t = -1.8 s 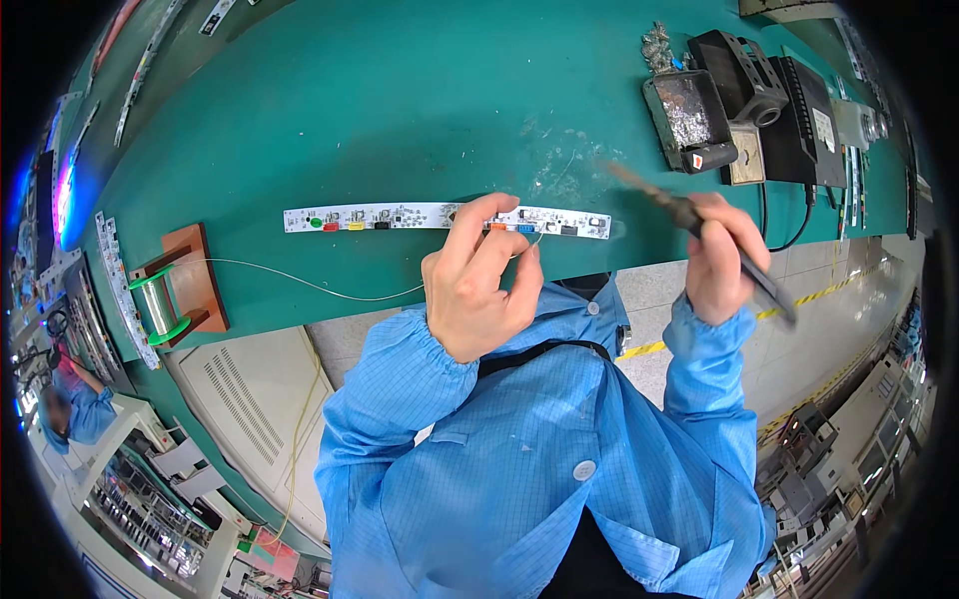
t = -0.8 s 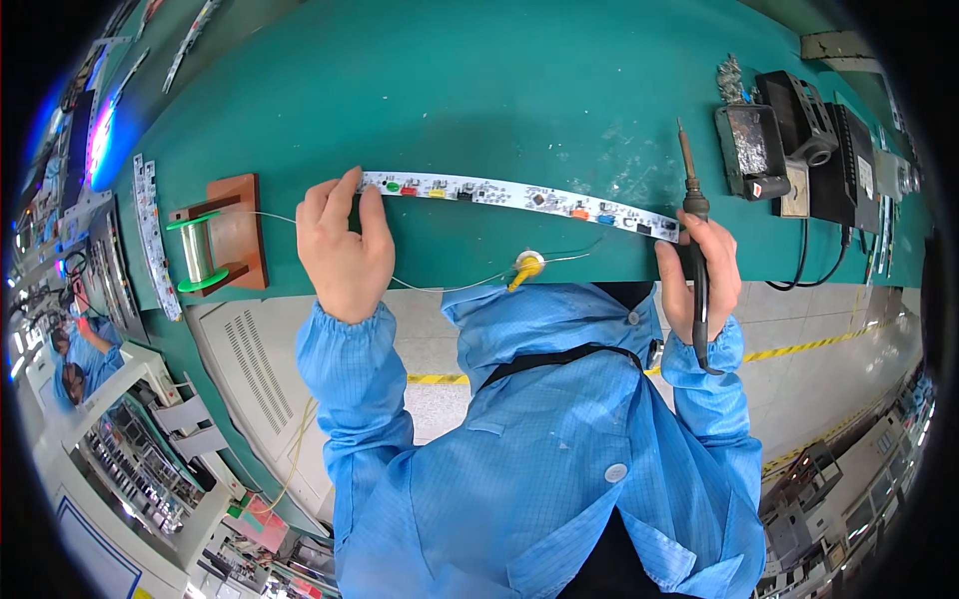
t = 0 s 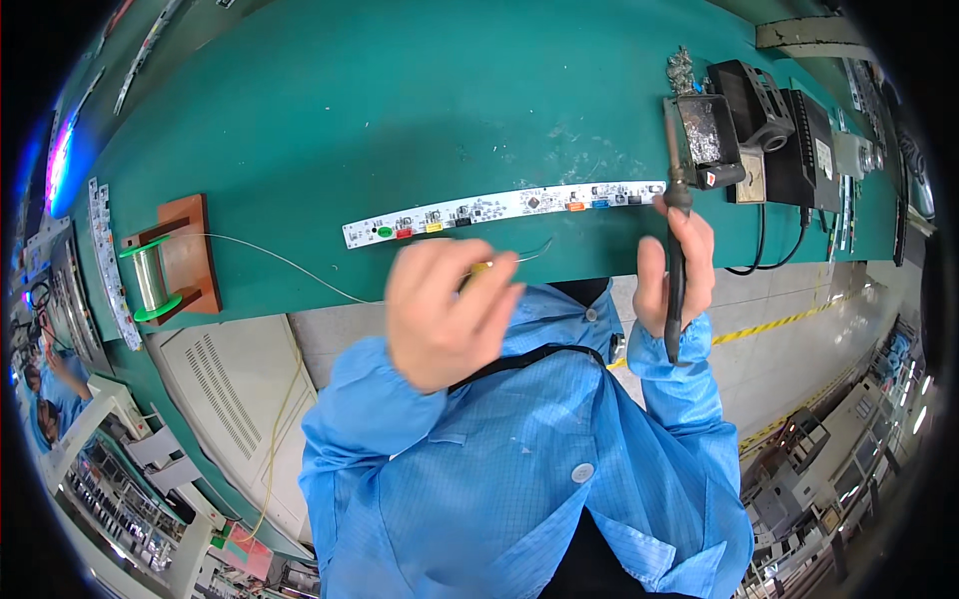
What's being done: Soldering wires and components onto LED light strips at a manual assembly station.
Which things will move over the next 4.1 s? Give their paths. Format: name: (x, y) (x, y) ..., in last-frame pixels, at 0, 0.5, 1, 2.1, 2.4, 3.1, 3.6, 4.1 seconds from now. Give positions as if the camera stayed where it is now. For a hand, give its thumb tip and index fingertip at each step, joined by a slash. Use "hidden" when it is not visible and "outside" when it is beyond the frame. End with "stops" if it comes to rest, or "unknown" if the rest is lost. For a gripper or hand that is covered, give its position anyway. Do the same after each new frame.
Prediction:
soldering iron: (676, 217) (628, 291) (624, 288) (682, 216) (666, 214) (717, 227) (696, 227) (704, 216)
thin solder wire: (337, 291) (361, 286) (361, 282) (375, 291) stops
white LED strip board: (506, 205) (507, 204) (506, 204) (503, 225) (502, 224) (489, 231) (480, 236) (505, 236)
left hand: (496, 285)/(507, 263) (536, 231)/(533, 230) (533, 223)/(529, 224) (345, 233)/(334, 223) (356, 249)/(346, 245) (314, 250)/(308, 217) (299, 268)/(288, 231) (319, 277)/(305, 242)
right hand: (646, 235)/(672, 208) (619, 308)/(628, 289) (614, 298)/(624, 281) (662, 216)/(677, 183) (652, 221)/(665, 199) (654, 244)/(722, 227) (652, 248)/(699, 220) (669, 237)/(705, 211)

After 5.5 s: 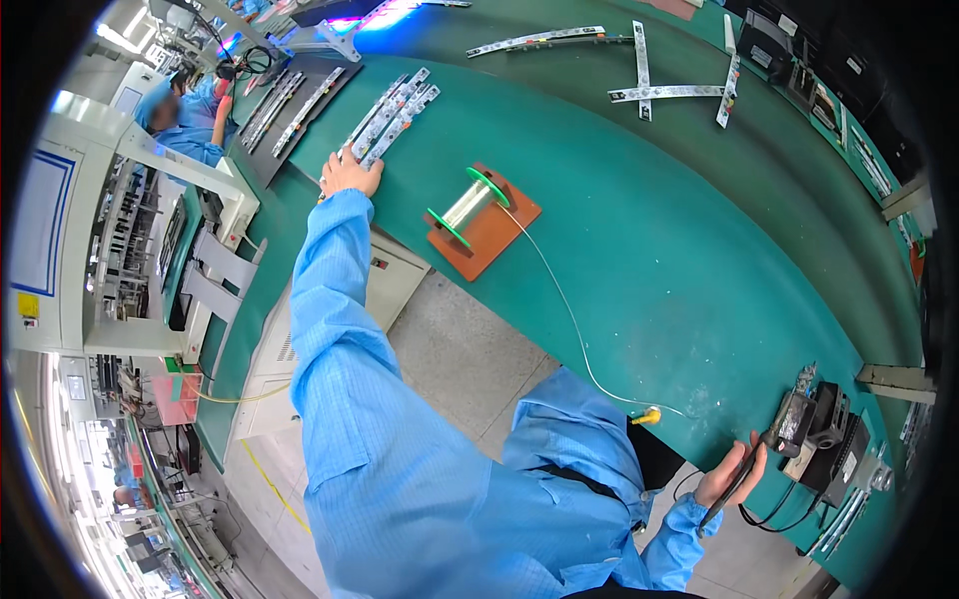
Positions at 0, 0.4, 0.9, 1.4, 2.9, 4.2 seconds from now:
soldering iron: (745, 467) (747, 467) (746, 465) (757, 451) (776, 439) (750, 438)
white LED strip board: (399, 126) (411, 118) (405, 113) (453, 98) (694, 351) (694, 351)
white LED strip board: hidden hidden hidden hidden (701, 393) (681, 391)
white LED strip board: hidden hidden hidden hidden (699, 398) (674, 402)
left hand: (372, 163)/(344, 149) (389, 152)/(381, 142) (388, 146)/(378, 129) (399, 153)/(420, 132) (638, 355)/(660, 344) (614, 341)/(626, 343)
right hand: (740, 449)/(762, 441) (744, 454)/(766, 446) (742, 455)/(764, 448) (723, 451)/(745, 446) (736, 433)/(767, 421) (724, 448)/(736, 436)

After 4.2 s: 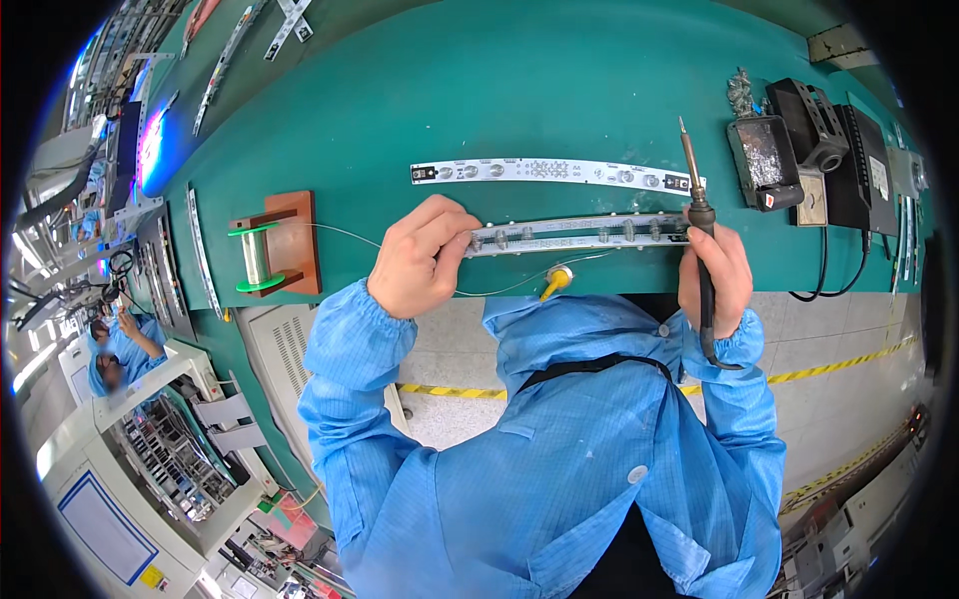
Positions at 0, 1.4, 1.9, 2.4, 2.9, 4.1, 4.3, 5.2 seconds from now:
soldering iron: (701, 232) (847, 203) stops
white LED strip board: (577, 226) (624, 191) (714, 138) (712, 87) (695, 83) (556, 87) (568, 100) (531, 92)
white LED strip board: (577, 244) (631, 219) (746, 167) (745, 115) (738, 114) (751, 161) (730, 125) (475, 68)
left hand: (460, 237)/(472, 228) (462, 280)/(478, 240) (550, 294)/(570, 240) (621, 281)/(612, 198) (616, 275)/(610, 198) (437, 121)/(452, 89) (459, 131)/(472, 102) (486, 177)/(486, 134)
right hand: (698, 246)/(694, 228) (847, 195)/(837, 170) (813, 255)/(804, 222) (644, 274)/(667, 185) (653, 255)/(683, 171) (682, 265)/(703, 206) (679, 258)/(697, 197) (602, 206)/(608, 158)

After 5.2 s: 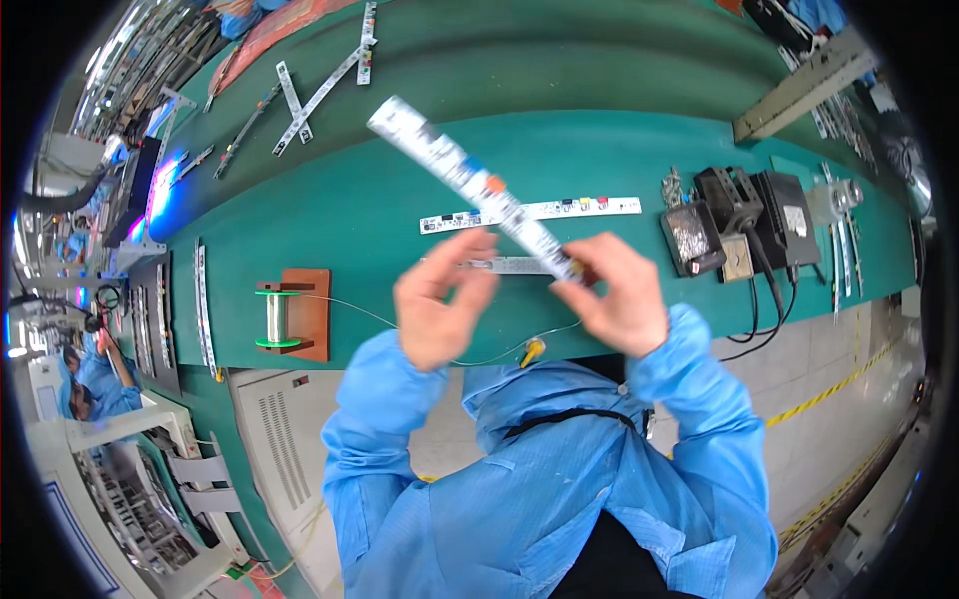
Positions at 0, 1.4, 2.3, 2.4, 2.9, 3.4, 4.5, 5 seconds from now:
white LED strip board: (517, 265) (517, 265) (517, 265) (517, 265) (517, 265) (516, 261) (479, 292) (505, 281)
white LED strip board: (479, 187) (684, 208) (508, 232) (510, 233) stops
left hand: (484, 267)/(484, 236) (559, 327)/(561, 296) (431, 232)/(407, 226) (430, 237)/(402, 230) (422, 216)/(423, 211) (422, 301)/(425, 299) (508, 316)/(517, 302) (465, 312)/(471, 299)
right hand: (564, 288)/(568, 252) (597, 294)/(600, 247) (610, 227)/(620, 204) (607, 227)/(621, 202) (614, 201)/(617, 198) (598, 279)/(592, 262) (592, 350)/(585, 319) (610, 287)/(601, 266)

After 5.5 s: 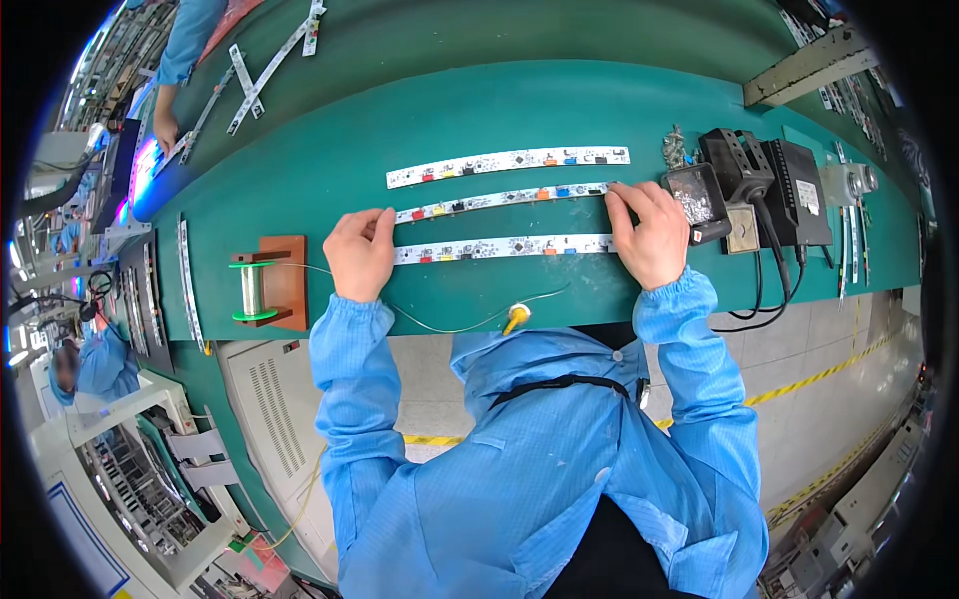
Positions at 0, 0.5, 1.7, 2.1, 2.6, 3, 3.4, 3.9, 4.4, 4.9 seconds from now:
soldering iron: (767, 225) (767, 225) (767, 225) (765, 221) (764, 284) (745, 255) (748, 250) (743, 258) (640, 234) (637, 270)
thin solder wire: (420, 323) (420, 323) (397, 312) (411, 325) (392, 309) (366, 287) stops
white LED strip board: (506, 246) (506, 246) (506, 246) (506, 246) (506, 246) (506, 246) (506, 246) (506, 246) (517, 248) (522, 283)
white LED strip board: (502, 198) (512, 224) (517, 234) stops
left hand: (389, 214)/(378, 212) (401, 235)/(394, 227) (508, 310)/(512, 295) (541, 315)/(544, 305) (559, 294)/(565, 281) (653, 126)/(658, 126) (681, 155)/(677, 147) (659, 104)/(654, 100) (451, 252)/(457, 241) (474, 279)/(476, 268)
right hand: (617, 199)/(619, 190) (622, 224)/(630, 208) (693, 254)/(699, 237) (786, 237)/(776, 214) (766, 299)/(770, 285) (709, 297)/(734, 272) (706, 304)/(730, 277) (708, 300)/(732, 272) (611, 253)/(630, 217) (616, 284)/(622, 277)

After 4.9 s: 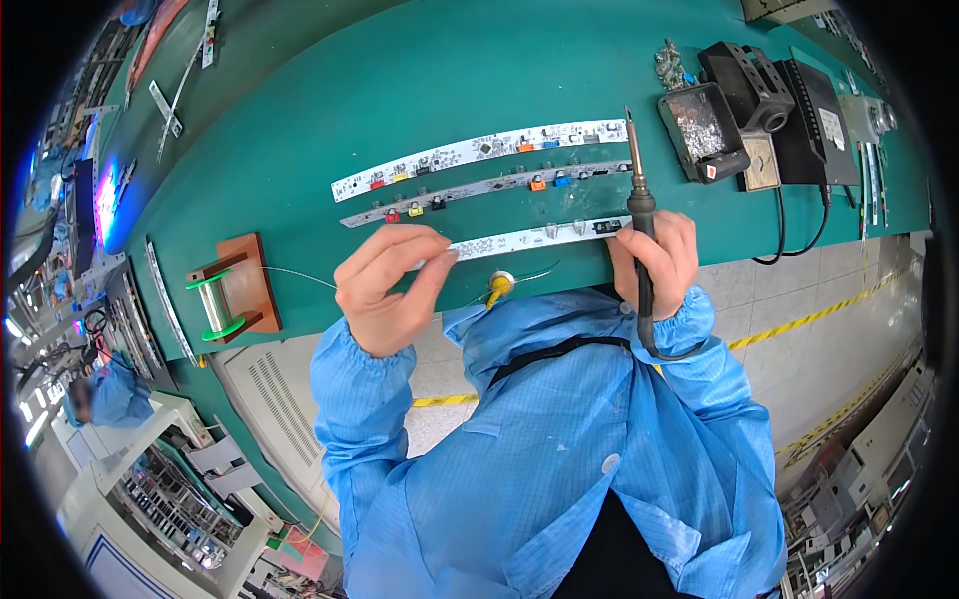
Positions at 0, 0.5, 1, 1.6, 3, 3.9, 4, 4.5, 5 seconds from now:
soldering iron: (641, 222) (650, 218) (651, 217) (650, 217) (678, 241) (581, 314) (579, 310) (575, 307) (662, 311)
thin solder wire: (322, 282) (322, 282) (322, 282) (322, 282) (389, 318) (385, 302) (385, 302) (387, 302) (395, 304)
left hand: (441, 251)/(439, 240) (492, 244)/(512, 234) (495, 240)/(516, 233) (503, 240)/(520, 234) (538, 310)/(546, 299) (522, 263)/(513, 269) (521, 262)/(514, 269) stops
right hand: (616, 234)/(622, 227) (612, 247)/(616, 236) (612, 252)/(618, 237) (615, 242)/(621, 240) (645, 275)/(675, 241) (598, 324)/(602, 305) (596, 317)/(601, 299) (590, 312)/(596, 297) (670, 313)/(675, 289)

